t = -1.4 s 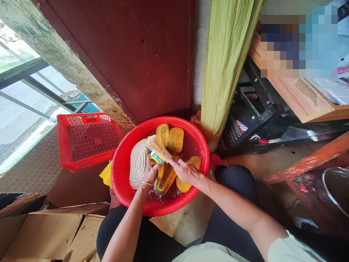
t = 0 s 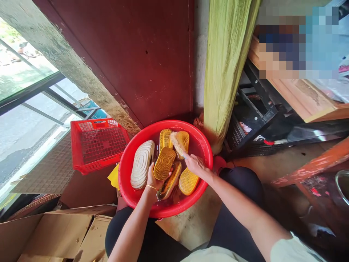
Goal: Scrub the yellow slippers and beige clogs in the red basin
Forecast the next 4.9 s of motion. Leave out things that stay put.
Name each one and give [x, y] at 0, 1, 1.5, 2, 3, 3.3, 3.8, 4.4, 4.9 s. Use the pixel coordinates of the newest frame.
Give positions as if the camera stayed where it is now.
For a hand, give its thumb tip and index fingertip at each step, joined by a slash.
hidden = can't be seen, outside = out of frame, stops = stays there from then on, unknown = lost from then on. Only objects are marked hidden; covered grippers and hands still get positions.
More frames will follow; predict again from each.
scrub brush with blue handle: [179, 147] [176, 142] [168, 152] [174, 140] [177, 140] [183, 145] [172, 151] [177, 142] [171, 151]
yellow slipper with blue cartoon strap: [164, 163] [167, 163] hidden hidden [167, 164] [164, 158] [166, 162] [170, 161] [171, 169]
right hand: [186, 162]/[182, 155] [185, 158]/[181, 151] [181, 168]/[175, 161] [183, 157]/[179, 148] [184, 156]/[179, 147] [190, 159]/[187, 151] [183, 166]/[179, 158] [185, 158]/[181, 150] [183, 164]/[178, 157]

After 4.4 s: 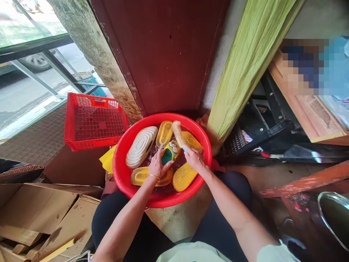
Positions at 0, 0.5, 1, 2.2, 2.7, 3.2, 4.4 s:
scrub brush with blue handle: [180, 137] [173, 145] [165, 154] [173, 139] [159, 152] [186, 131] [185, 141]
yellow slipper with blue cartoon strap: [169, 154] [168, 163] [162, 154] [158, 152] [158, 150] [158, 149] [159, 145]
yellow clog with green dinosaur: [185, 175] [185, 175] [185, 175] [185, 175] [185, 175] [185, 175] [178, 165]
left hand: [172, 162]/[162, 149] [165, 163]/[166, 154] [161, 162]/[156, 150] [158, 155]/[166, 157] unknown
right hand: [185, 154]/[182, 146] [182, 160]/[178, 152] [179, 169]/[172, 160] [180, 160]/[177, 151] [173, 168]/[168, 159] [191, 149]/[189, 141] [194, 157]/[191, 147]

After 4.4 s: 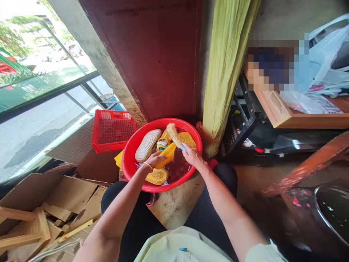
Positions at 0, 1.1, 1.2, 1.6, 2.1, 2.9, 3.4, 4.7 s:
scrub brush with blue handle: [176, 138] [161, 142] [145, 155] [163, 143] [158, 139] [172, 137] [163, 140] [165, 143]
yellow clog with green dinosaur: [166, 155] [145, 155] [145, 154] [146, 152] [148, 154] [152, 151] [151, 153] [141, 150]
left hand: [166, 158]/[166, 152] [144, 156]/[153, 155] unknown
right hand: [184, 151]/[182, 143] [168, 160]/[166, 153] [164, 166]/[160, 158] [170, 157]/[168, 150] [167, 153]/[165, 147] [173, 146]/[173, 144] [170, 152]/[168, 148] [171, 158]/[168, 151]

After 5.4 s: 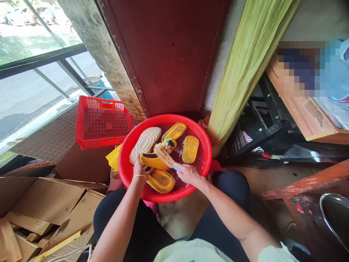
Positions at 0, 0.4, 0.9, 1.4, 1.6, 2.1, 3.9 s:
scrub brush with blue handle: [167, 158] [178, 149] [170, 150] [172, 164] [170, 166] [171, 159] [184, 156]
yellow clog with green dinosaur: [154, 161] [165, 162] [156, 152] [159, 151] [160, 151] [165, 151] [150, 142]
left hand: [138, 153]/[142, 155] [156, 167]/[155, 159] [152, 157]/[146, 155] unknown
right hand: [179, 172]/[173, 164] [188, 163]/[182, 158] [181, 166]/[175, 157] [182, 175]/[176, 174] [180, 175]/[175, 174] [171, 163]/[169, 158] [195, 169]/[188, 165]

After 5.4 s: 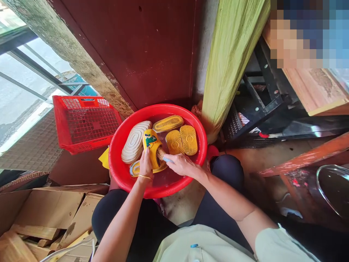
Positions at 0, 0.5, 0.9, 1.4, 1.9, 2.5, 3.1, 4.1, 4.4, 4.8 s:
scrub brush with blue handle: [164, 156] [162, 169] [165, 157] [161, 169] [179, 141] [187, 132] [186, 138] [182, 141] [182, 141] [179, 148]
yellow clog with green dinosaur: [152, 148] [146, 147] [157, 151] [139, 150] [132, 141] [136, 150] [139, 151] [159, 154] [163, 155] [145, 152]
left hand: [151, 150]/[155, 147] [140, 149]/[146, 147] [154, 151]/[158, 151] [140, 149]/[139, 145] [142, 150]/[128, 142] [135, 149]/[148, 145] [136, 148]/[153, 146] unknown
right hand: [169, 165]/[162, 160] [175, 177]/[166, 175] [167, 164]/[164, 159] [178, 177]/[167, 174] [190, 154]/[185, 147] [195, 147]/[192, 138] [196, 145]/[193, 142] [168, 165]/[165, 162] [170, 162]/[167, 162] [180, 151]/[183, 140]

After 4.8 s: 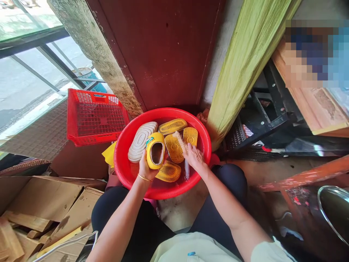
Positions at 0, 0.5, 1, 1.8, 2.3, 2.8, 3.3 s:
scrub brush with blue handle: [183, 151] [187, 140] [165, 144] [171, 144] [179, 148] [179, 151] [179, 144]
yellow clog with green dinosaur: [155, 150] [157, 150] [164, 151] [161, 150] [158, 149] stops
long yellow slipper with mesh sole: [165, 171] [165, 171] [165, 171] [165, 171] [165, 171] [162, 181] [160, 168]
left hand: [146, 149]/[158, 147] [155, 151]/[159, 149] [166, 157]/[161, 148] [166, 160]/[148, 145] [158, 155]/[151, 148] [164, 171]/[155, 172] [163, 161]/[156, 164]
right hand: [183, 154]/[187, 144] [187, 147]/[187, 140] [179, 153]/[173, 141] [183, 156]/[176, 144] [186, 151]/[185, 141] [184, 155]/[182, 145] [186, 149]/[185, 139]

